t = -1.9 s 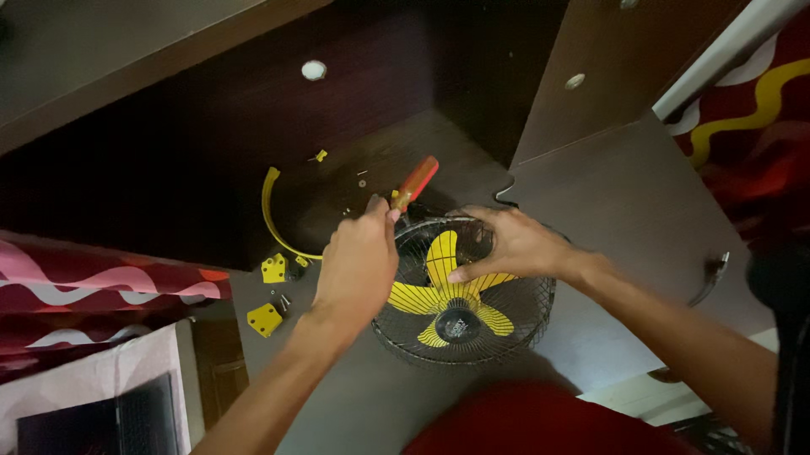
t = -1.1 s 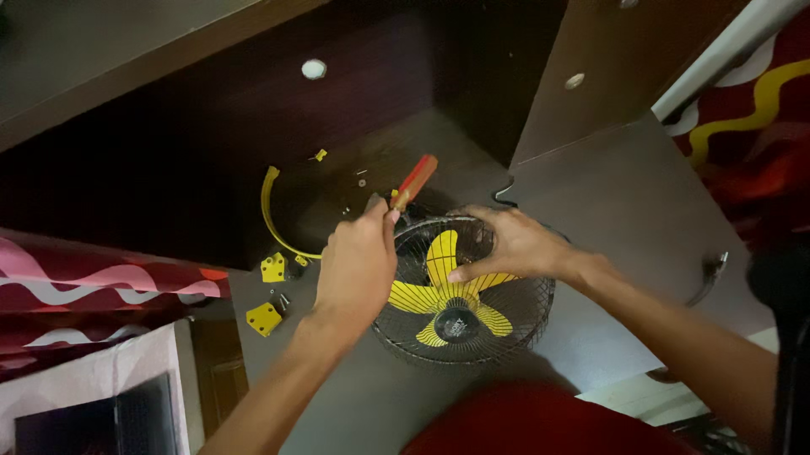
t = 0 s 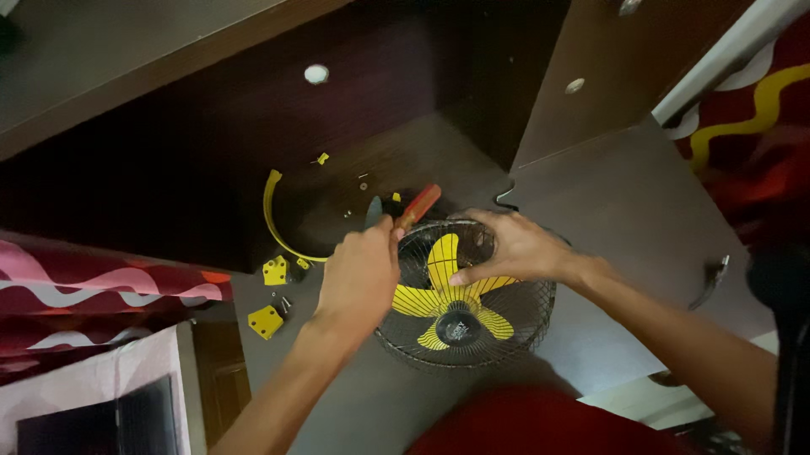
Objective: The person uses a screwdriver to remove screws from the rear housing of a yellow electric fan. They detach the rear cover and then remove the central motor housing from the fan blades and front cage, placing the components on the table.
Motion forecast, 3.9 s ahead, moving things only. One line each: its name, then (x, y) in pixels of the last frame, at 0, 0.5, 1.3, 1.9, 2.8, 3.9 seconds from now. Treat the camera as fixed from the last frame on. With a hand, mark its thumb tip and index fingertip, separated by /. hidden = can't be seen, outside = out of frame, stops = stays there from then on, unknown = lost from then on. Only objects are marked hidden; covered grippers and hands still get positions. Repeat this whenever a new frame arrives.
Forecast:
left hand: (396, 226)/(391, 231) (395, 220)/(387, 226) (395, 223)/(391, 230) (395, 225)/(390, 235) (392, 225)/(390, 239) (403, 245)/(395, 255)

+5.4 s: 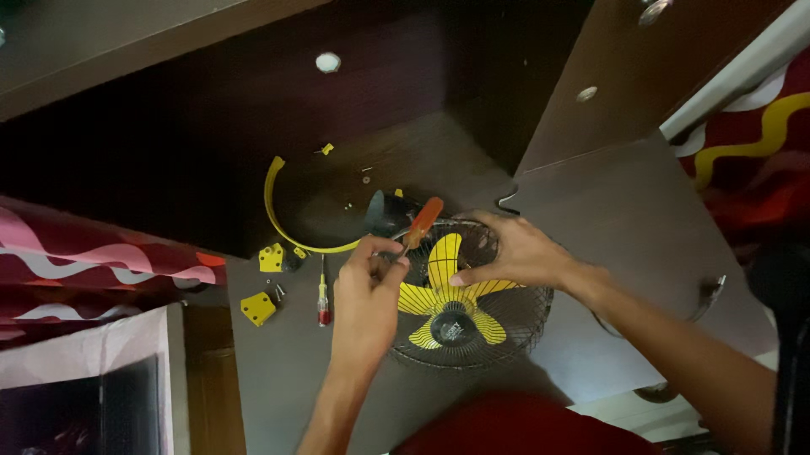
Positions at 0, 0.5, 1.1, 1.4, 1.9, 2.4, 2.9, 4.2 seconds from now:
left hand: (404, 261)/(399, 254) (402, 246)/(399, 250) (408, 254)/(402, 253) (403, 245)/(399, 248) (411, 241)/(404, 248) (409, 233)/(404, 241) (412, 241)/(404, 246) (413, 240)/(415, 232)

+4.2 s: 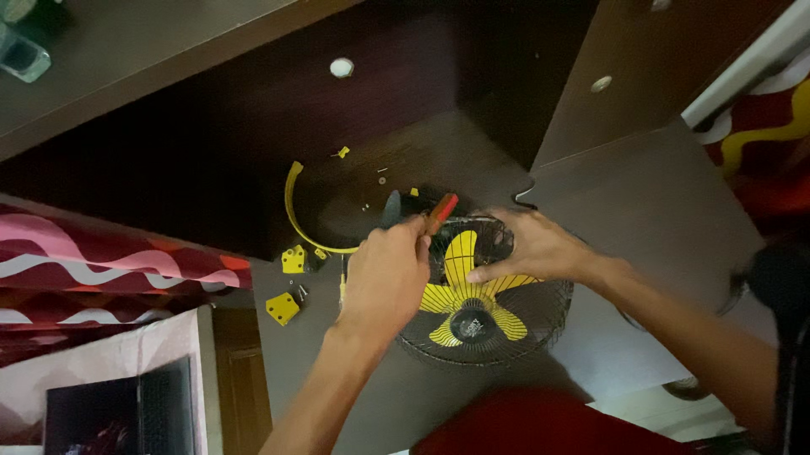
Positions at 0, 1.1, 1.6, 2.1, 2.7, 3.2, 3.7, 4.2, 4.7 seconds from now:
large screwdriver with orange-red handle: (424, 236) (409, 206) (393, 177) (420, 158) (423, 159) (419, 153) (423, 154) (432, 170) (431, 170)
left hand: (425, 235)/(427, 227) (403, 215)/(401, 204) (396, 178)/(408, 160) (419, 111)/(419, 149) (418, 116)/(419, 148) (411, 109)/(418, 139) (414, 115)/(420, 145) (437, 123)/(433, 154) (437, 130)/(432, 160)
right hand: (473, 287)/(478, 221) (476, 283)/(484, 216) (473, 285)/(478, 233) (479, 284)/(480, 220) (480, 303)/(476, 233) (479, 298)/(474, 239) (480, 302)/(476, 240) (477, 304)/(471, 232) (479, 304)/(475, 240)

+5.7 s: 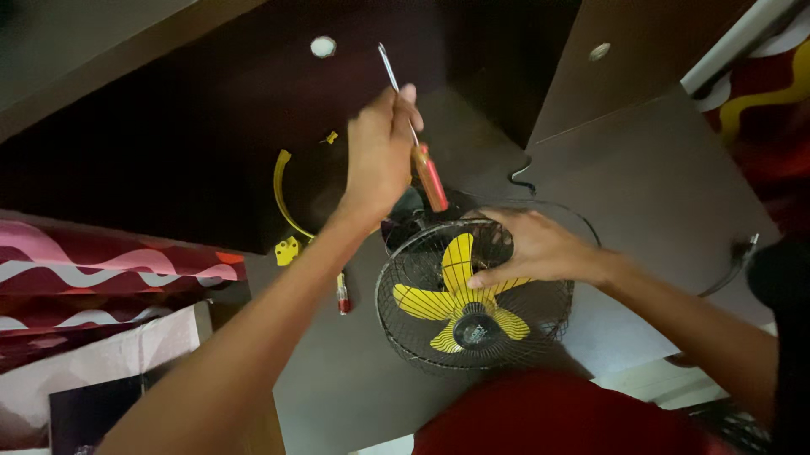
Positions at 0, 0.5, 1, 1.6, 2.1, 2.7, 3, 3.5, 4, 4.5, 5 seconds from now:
large screwdriver with orange-red handle: (415, 138) (427, 138) (420, 127) (425, 153) (421, 152) (412, 127) (426, 128) (420, 128) (424, 158) (361, 185) (389, 256)
left hand: (409, 95)/(414, 130) (423, 94)/(426, 130) (413, 86)/(414, 121) (426, 107)/(424, 138) (422, 107)/(419, 141) (403, 85)/(410, 121) (419, 83)/(422, 114) (414, 85)/(416, 121) (423, 110)/(421, 144) (344, 141)/(366, 179) (375, 264)/(388, 252)

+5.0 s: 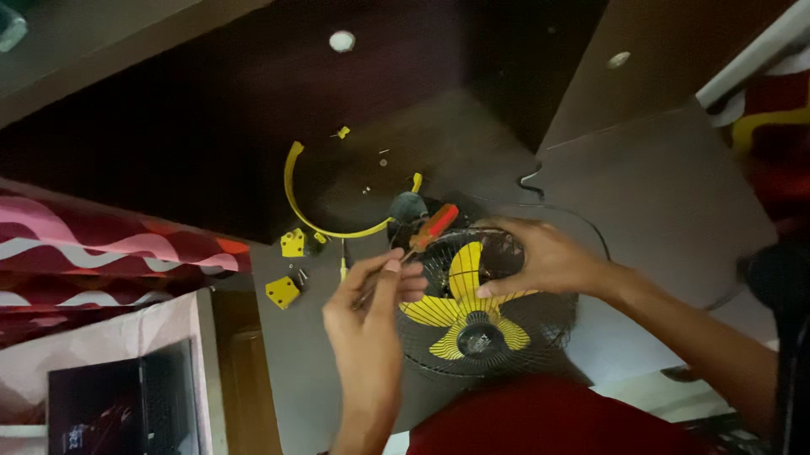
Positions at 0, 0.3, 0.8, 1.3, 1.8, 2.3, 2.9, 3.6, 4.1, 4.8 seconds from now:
large screwdriver with orange-red handle: (405, 258) (428, 276) (422, 235) (420, 217) (421, 205) (424, 221) (424, 226) (426, 250) (426, 249) (369, 206)
left hand: (391, 265)/(403, 254) (436, 300)/(437, 306) (414, 259)/(412, 269) (411, 243)/(408, 254) (413, 226)/(406, 241) (419, 235)/(412, 250) (420, 243)/(409, 257) (427, 252)/(417, 268) (426, 253)/(416, 269) (348, 161)/(348, 184)

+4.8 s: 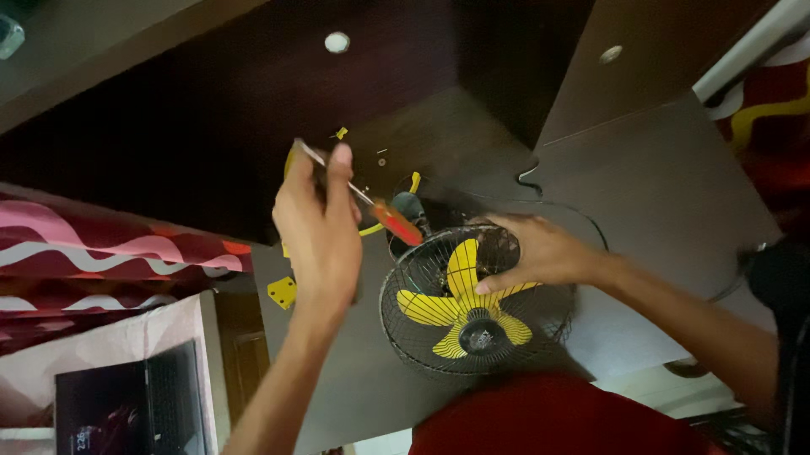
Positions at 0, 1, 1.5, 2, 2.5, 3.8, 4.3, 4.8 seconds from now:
large screwdriver with orange-red handle: (363, 197) (423, 164) (425, 167) (427, 165) (430, 162) (417, 131) (411, 123) (413, 130)
left hand: (343, 152)/(343, 175) (425, 99)/(420, 128) (428, 107)/(426, 132) (422, 96)/(418, 132) (430, 90)/(425, 126) (405, 63)/(404, 103) (393, 58)/(396, 104) (400, 66)/(398, 110)

